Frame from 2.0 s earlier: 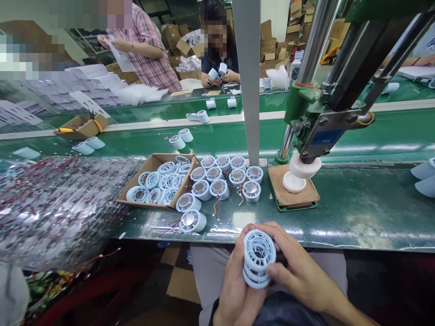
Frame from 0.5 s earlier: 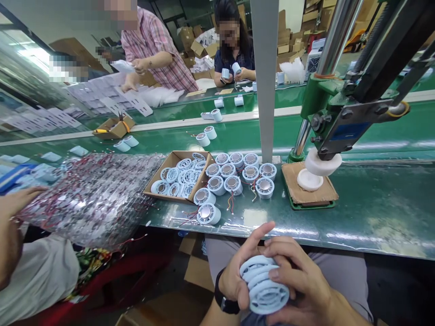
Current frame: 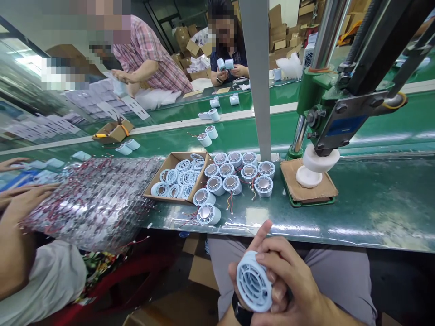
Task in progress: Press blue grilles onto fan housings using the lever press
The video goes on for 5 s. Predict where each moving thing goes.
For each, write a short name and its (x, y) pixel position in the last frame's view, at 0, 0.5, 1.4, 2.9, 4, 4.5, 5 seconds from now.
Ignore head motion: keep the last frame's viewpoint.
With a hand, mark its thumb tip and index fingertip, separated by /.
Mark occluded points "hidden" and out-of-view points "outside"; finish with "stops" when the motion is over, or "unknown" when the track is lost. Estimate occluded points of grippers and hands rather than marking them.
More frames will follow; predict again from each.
stack of light blue grilles: (254, 282) (260, 278) (294, 258) (303, 289) (230, 253) (239, 256) (231, 259)
right hand: outside/(257, 258) outside/(259, 258) (298, 285)/(299, 230) (331, 294)/(316, 287) (254, 212)/(247, 198) (235, 281)/(226, 255) (235, 280)/(218, 244)

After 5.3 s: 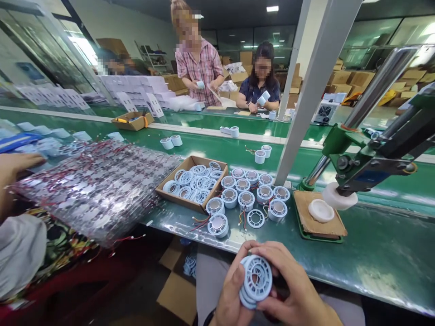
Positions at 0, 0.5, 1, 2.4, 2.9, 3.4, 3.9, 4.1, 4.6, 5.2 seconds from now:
stack of light blue grilles: (256, 280) (234, 284) (242, 279) (307, 282) (309, 285) (298, 279) (252, 267) (243, 267) (244, 272) (282, 277)
light blue round grille: (256, 218) (251, 229) (286, 249) (356, 218) (356, 218) (356, 218) (326, 266) (279, 255) (248, 230) (251, 228)
left hand: (239, 264)/(256, 247) (222, 263)/(233, 249) (243, 264)/(250, 249) (294, 254)/(309, 251) (292, 254)/(308, 253) (284, 254)/(297, 250) (240, 247)/(252, 239) (230, 247)/(241, 237) (229, 252)/(242, 242) (266, 258)/(282, 246)
right hand: (255, 301)/(254, 256) (253, 245)/(248, 237) (287, 262)/(278, 253) (305, 301)/(308, 254) (303, 307)/(307, 258) (356, 235)/(348, 219) (323, 275)/(321, 273) (270, 264)/(270, 257) (246, 246)/(243, 229) (284, 308)/(283, 255)

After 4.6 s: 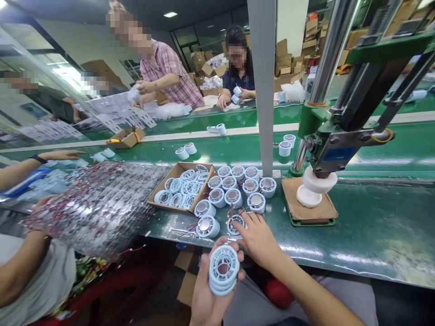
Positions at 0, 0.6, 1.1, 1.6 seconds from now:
stack of light blue grilles: (224, 269) (257, 270) (265, 274) (267, 276)
left hand: (207, 252)/(223, 240) (240, 254)/(261, 239) (243, 252)/(270, 242) (249, 247)/(271, 242)
right hand: (237, 240)/(233, 225) (261, 300)/(259, 249) (268, 299)/(267, 248) (265, 315)/(270, 249)

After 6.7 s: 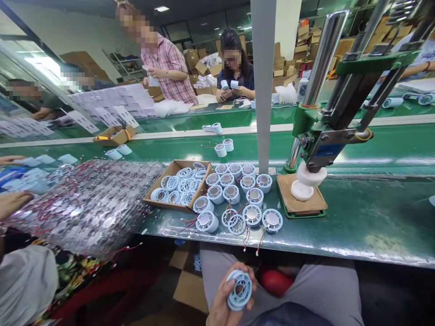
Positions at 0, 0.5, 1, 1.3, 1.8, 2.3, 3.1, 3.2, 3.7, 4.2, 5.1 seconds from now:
stack of light blue grilles: (239, 290) (241, 287) (256, 277) (266, 274) (264, 282) (268, 287) (263, 271) (262, 268) (263, 264) (262, 264) (227, 273)
left hand: (235, 279)/(245, 272) (238, 273)/(248, 268) (240, 256)/(260, 250) (248, 253)/(271, 244) (256, 280)/(269, 250) (263, 303)/(271, 242) (246, 246)/(266, 234) (246, 243)/(264, 232) (245, 244)/(261, 231) (246, 250)/(257, 230) (222, 258)/(230, 243)

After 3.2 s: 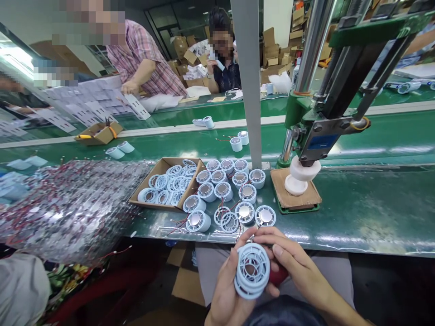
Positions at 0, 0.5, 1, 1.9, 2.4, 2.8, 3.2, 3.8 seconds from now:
stack of light blue grilles: (252, 270) (254, 265) (252, 265) (219, 274) (195, 279) (205, 277) (207, 266) (236, 263)
light blue round grille: hidden hidden hidden (235, 255) (225, 229) (230, 215) (226, 211) (226, 211)
left hand: (236, 244)/(256, 231) (235, 245)/(253, 230) (236, 252)/(249, 229) (213, 259)/(222, 243) (188, 269)/(195, 257) (202, 261)/(207, 252) (199, 254)/(210, 236) (208, 248)/(233, 221)
right hand: (272, 246)/(252, 244) (259, 279)/(249, 237) (259, 279)/(247, 234) (231, 276)/(232, 238) (227, 239)/(229, 218) (233, 223)/(234, 204) (239, 232)/(233, 210) (240, 280)/(230, 241)

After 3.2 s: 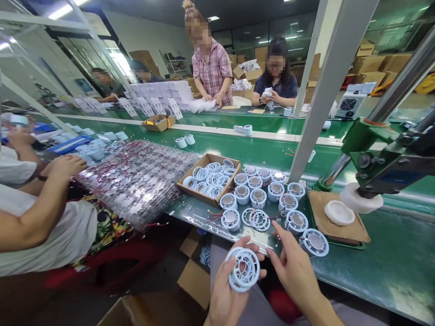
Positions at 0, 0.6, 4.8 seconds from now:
stack of light blue grilles: (243, 268) (279, 276) hidden
left hand: (237, 254)/(246, 240) (257, 250)/(274, 232) unknown
right hand: (272, 245)/(269, 220) (278, 296)/(274, 252) (274, 202)/(265, 182)

